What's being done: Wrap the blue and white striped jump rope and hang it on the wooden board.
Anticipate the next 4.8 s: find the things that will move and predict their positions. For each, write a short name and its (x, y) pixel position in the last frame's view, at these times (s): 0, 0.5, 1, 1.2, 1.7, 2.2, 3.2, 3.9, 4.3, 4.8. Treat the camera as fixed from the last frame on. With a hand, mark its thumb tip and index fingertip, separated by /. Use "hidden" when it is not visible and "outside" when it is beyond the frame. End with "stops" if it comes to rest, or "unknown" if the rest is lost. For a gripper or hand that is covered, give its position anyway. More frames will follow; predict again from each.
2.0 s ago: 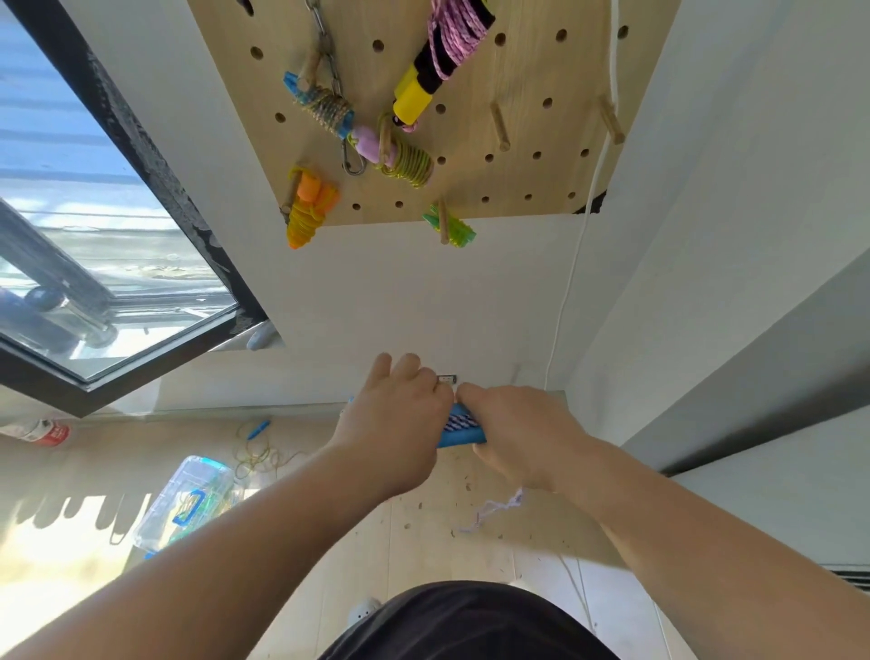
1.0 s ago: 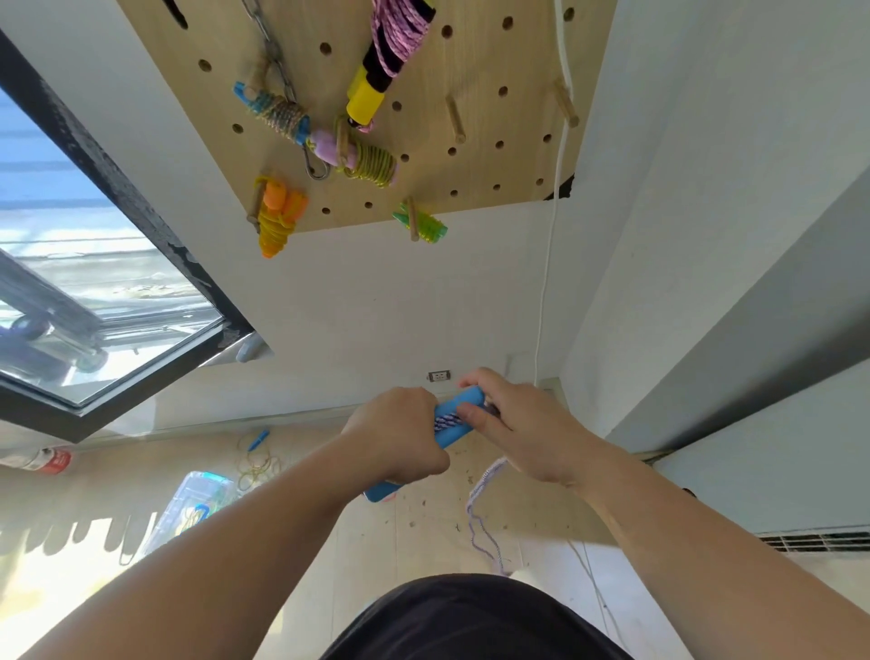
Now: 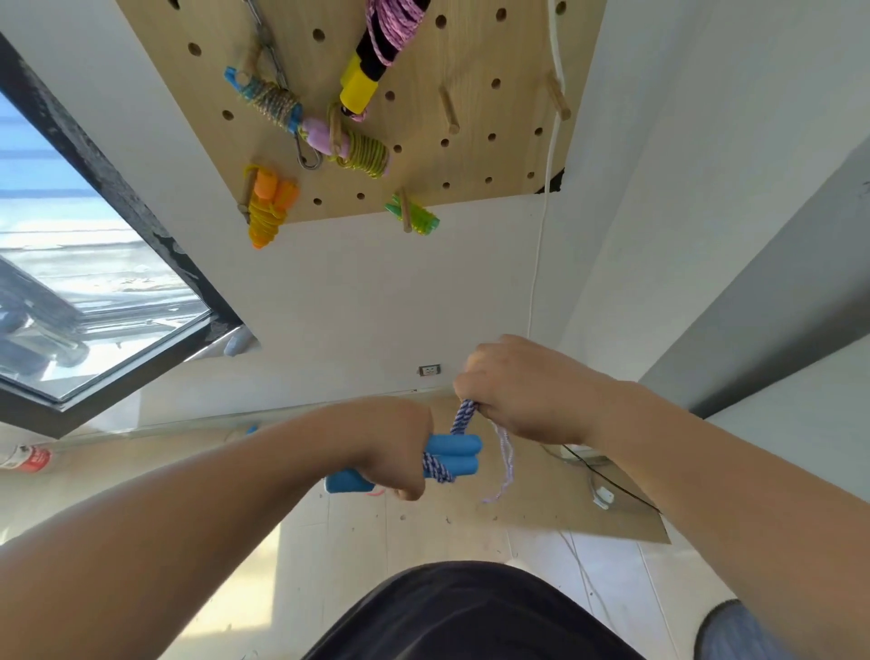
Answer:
blue and white striped jump rope: (432, 460) (413, 372) (458, 436) (456, 485) (411, 371) (409, 356) (455, 459) (416, 362) (450, 366) (469, 374)
left hand: (413, 481)/(404, 463) (427, 411)/(413, 394) (454, 489)/(451, 464) (442, 514)/(440, 495) (410, 405)/(398, 396) (420, 392)/(412, 376) (443, 494)/(453, 477) (420, 407)/(417, 392) (457, 419)/(440, 400) (486, 410)/(461, 394)
right hand: (477, 391)/(484, 402) (488, 375)/(502, 383) (504, 400)/(494, 404) (479, 383)/(478, 391) (471, 376)/(474, 396) (514, 365)/(513, 377) (490, 412)/(484, 422) (446, 380)/(439, 376) (486, 347)/(473, 317) (471, 360)/(476, 361)

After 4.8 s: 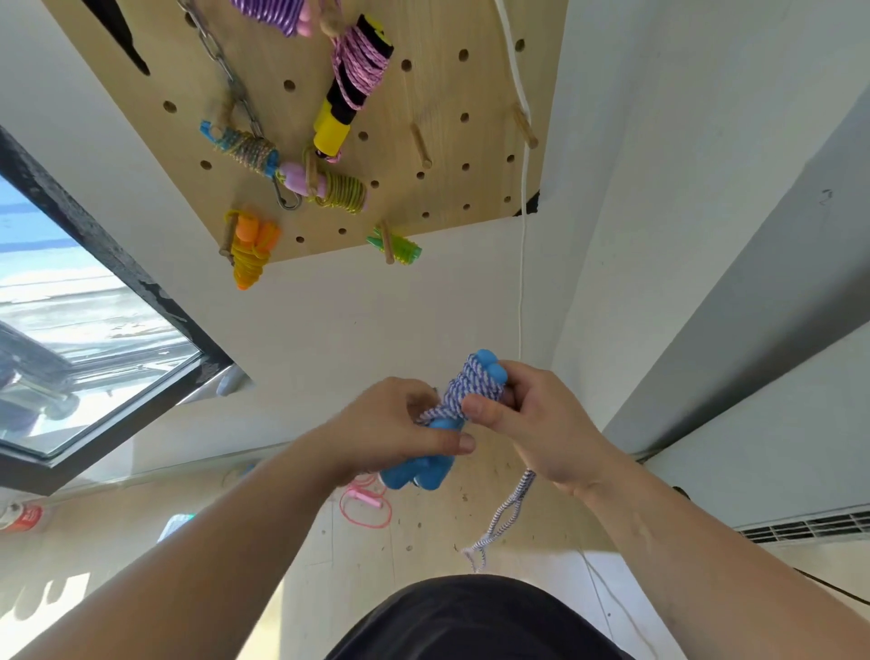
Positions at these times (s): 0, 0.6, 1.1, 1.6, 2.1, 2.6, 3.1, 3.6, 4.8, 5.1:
blue and white striped jump rope: (454, 408) (455, 366) (452, 375) (473, 364) (471, 388) (483, 354) (477, 349) (475, 377) (478, 332) (486, 342)
left hand: (474, 444)/(449, 427) (416, 413)/(412, 375) (451, 435)/(432, 407) (456, 424)/(465, 395) (457, 407)/(495, 445) (474, 424)/(462, 346) (474, 411)/(468, 370) (466, 422)/(504, 395) (439, 331)/(477, 359) (442, 333)/(492, 394)
right hand: (453, 396)/(460, 395) (484, 354)/(482, 381) (489, 375)/(485, 349) (496, 361)/(491, 339) (482, 372)/(485, 369) (482, 335)/(503, 361) (502, 332)/(488, 325) (487, 367)/(492, 378) (498, 326)/(493, 338) (506, 339)/(501, 349)

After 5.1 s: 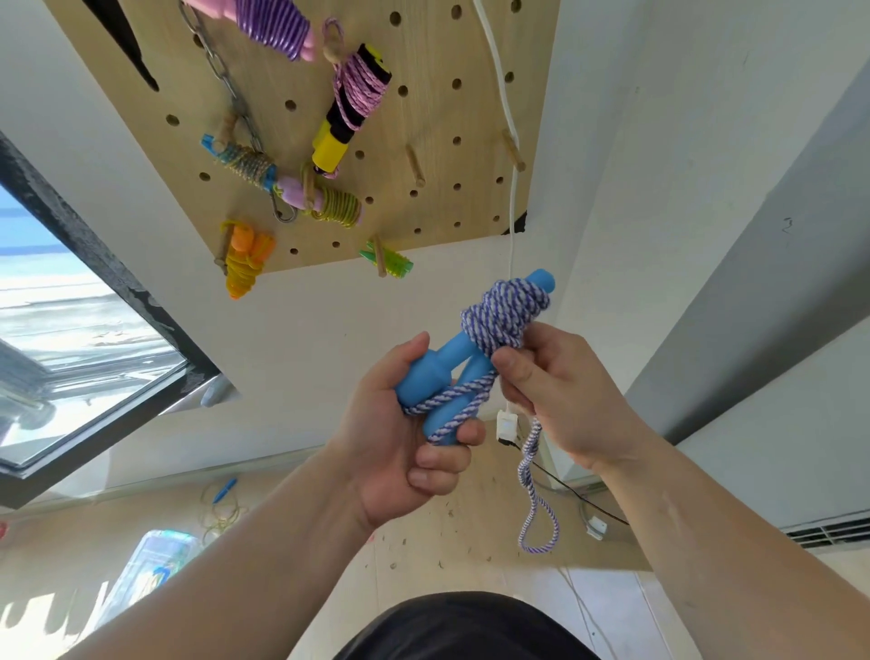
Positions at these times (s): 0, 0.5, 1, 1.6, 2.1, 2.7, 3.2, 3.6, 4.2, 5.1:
blue and white striped jump rope: (476, 350) (478, 342) (462, 346) (478, 342) (463, 338) (449, 348) (464, 328) (459, 319) (462, 345) (477, 359)
left hand: (435, 340)/(481, 398) (469, 404)/(441, 341) (440, 370)/(456, 370) (498, 414)/(438, 341) (461, 391)/(437, 375) (412, 342)/(485, 408) (492, 400)/(434, 322) (460, 384)/(457, 344) (429, 370)/(502, 386) (451, 437)/(459, 368)
right hand: (494, 346)/(490, 356) (490, 338)/(499, 381) (486, 350)/(477, 360) (485, 340)/(498, 378) (474, 355)/(472, 383) (469, 362)/(455, 362) (468, 342)/(499, 389) (468, 339)/(456, 356) (489, 353)/(477, 374) (523, 295)/(476, 302)

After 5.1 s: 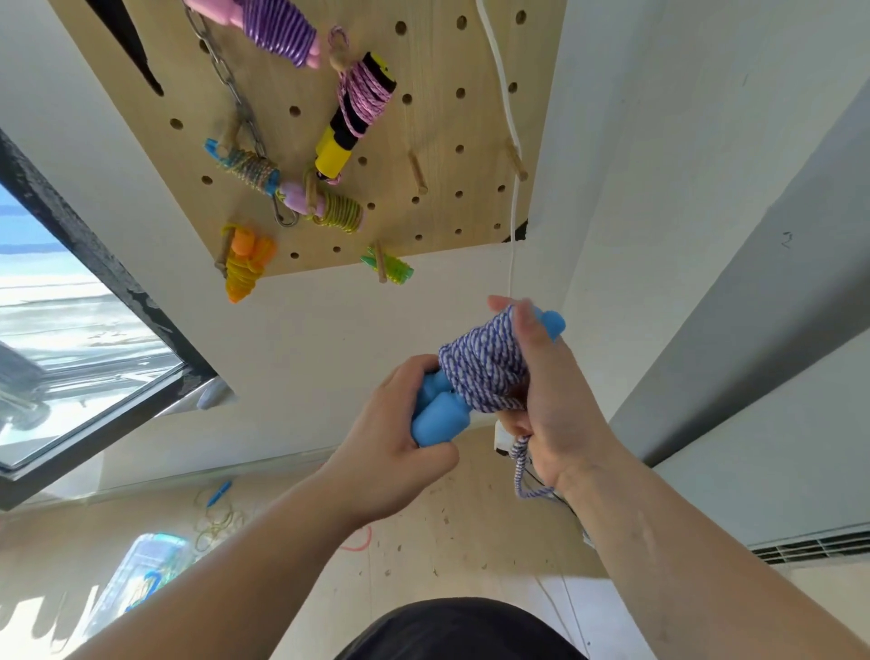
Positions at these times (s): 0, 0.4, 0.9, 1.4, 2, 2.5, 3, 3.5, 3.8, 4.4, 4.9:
blue and white striped jump rope: (478, 370) (476, 375) (485, 371) (476, 372) (477, 360) (463, 353) (467, 354) (467, 340) (441, 345) (478, 347) (455, 339)
left hand: (451, 448)/(460, 378) (477, 428)/(451, 376) (498, 429)/(465, 374) (441, 402)/(430, 355) (459, 410)/(435, 380) (456, 425)/(450, 401) (472, 395)/(504, 428) (451, 411)/(426, 347) (443, 403)/(440, 378) (463, 387)/(430, 356) (457, 388)/(421, 374)
right hand: (526, 308)/(478, 313) (485, 323)/(469, 346) (502, 322)/(480, 345) (500, 335)/(496, 358) (465, 349)/(458, 363) (477, 356)/(475, 390) (453, 371)/(464, 387) (461, 350)/(473, 387) (473, 377)/(457, 353) (487, 361)/(491, 385) (480, 361)/(477, 387)

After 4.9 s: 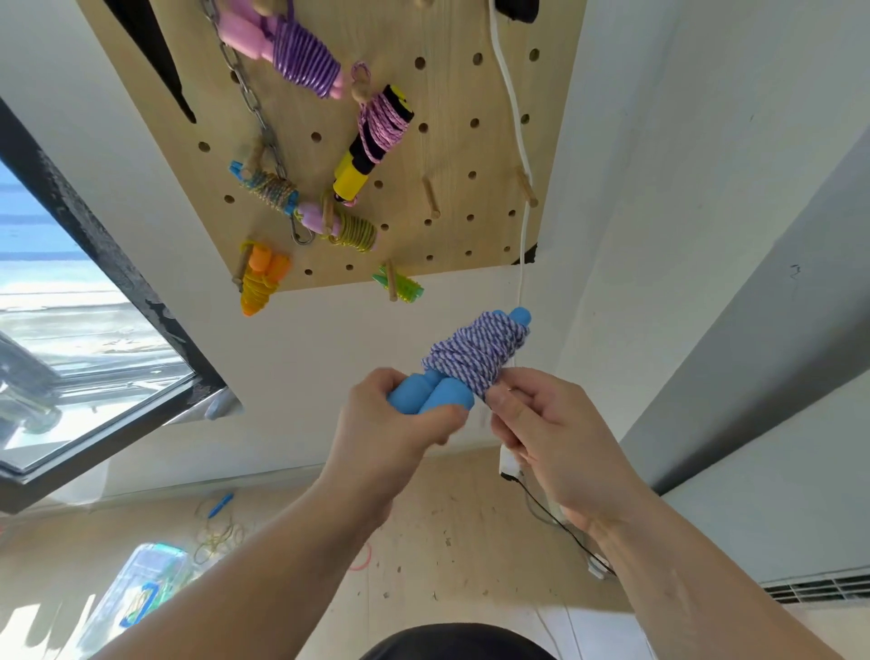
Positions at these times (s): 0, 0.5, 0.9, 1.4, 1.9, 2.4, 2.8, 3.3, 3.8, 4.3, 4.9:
blue and white striped jump rope: (464, 362) (480, 413) (483, 411) (444, 403) (415, 427) (414, 448) (424, 440) (437, 454) (445, 469) (446, 451) (435, 467)
left hand: (464, 411)/(429, 395) (452, 396)/(470, 463) (460, 363)/(439, 433) (451, 389)/(445, 347) (409, 394)/(428, 390) (424, 413)/(424, 413) (460, 421)/(439, 406) (446, 436)/(450, 423) (466, 469)/(477, 442) (450, 399)/(454, 409) (445, 407)/(439, 430)
right hand: (487, 385)/(485, 410) (489, 411)/(479, 370) (504, 388)/(501, 397) (474, 409)/(475, 435) (489, 395)/(486, 383) (442, 399)/(433, 399) (451, 405)/(460, 400) (492, 429)/(487, 416) (496, 433)/(496, 437) (470, 397)/(472, 415) (449, 428)/(461, 429)

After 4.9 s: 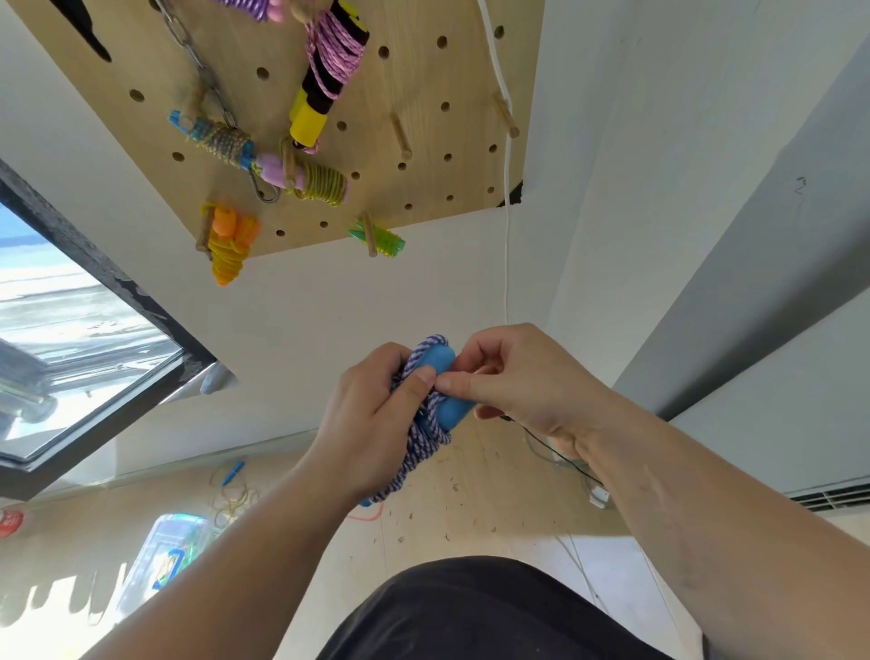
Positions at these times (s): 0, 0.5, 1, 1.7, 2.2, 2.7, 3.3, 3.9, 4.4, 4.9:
blue and white striped jump rope: (421, 425) (442, 401) (453, 417) (450, 408) (469, 373) (468, 396) (465, 388) (448, 369) (453, 357) (444, 326)
left hand: (427, 363)/(423, 387) (436, 342)/(443, 339) (452, 324)/(460, 341) (455, 302)/(467, 327) (485, 295)/(487, 292) (477, 297)/(496, 316) (470, 292)/(482, 302) (427, 269)/(448, 271) (483, 318)/(452, 287) (426, 319)/(419, 277)
right hand: (433, 383)/(447, 384) (443, 349)/(456, 333) (464, 341)/(460, 355) (471, 378)/(461, 371) (478, 368)/(485, 368) (477, 348)/(512, 284) (482, 334)/(484, 342) (445, 339)/(449, 323) (464, 330)/(455, 309) (455, 281)/(447, 264)

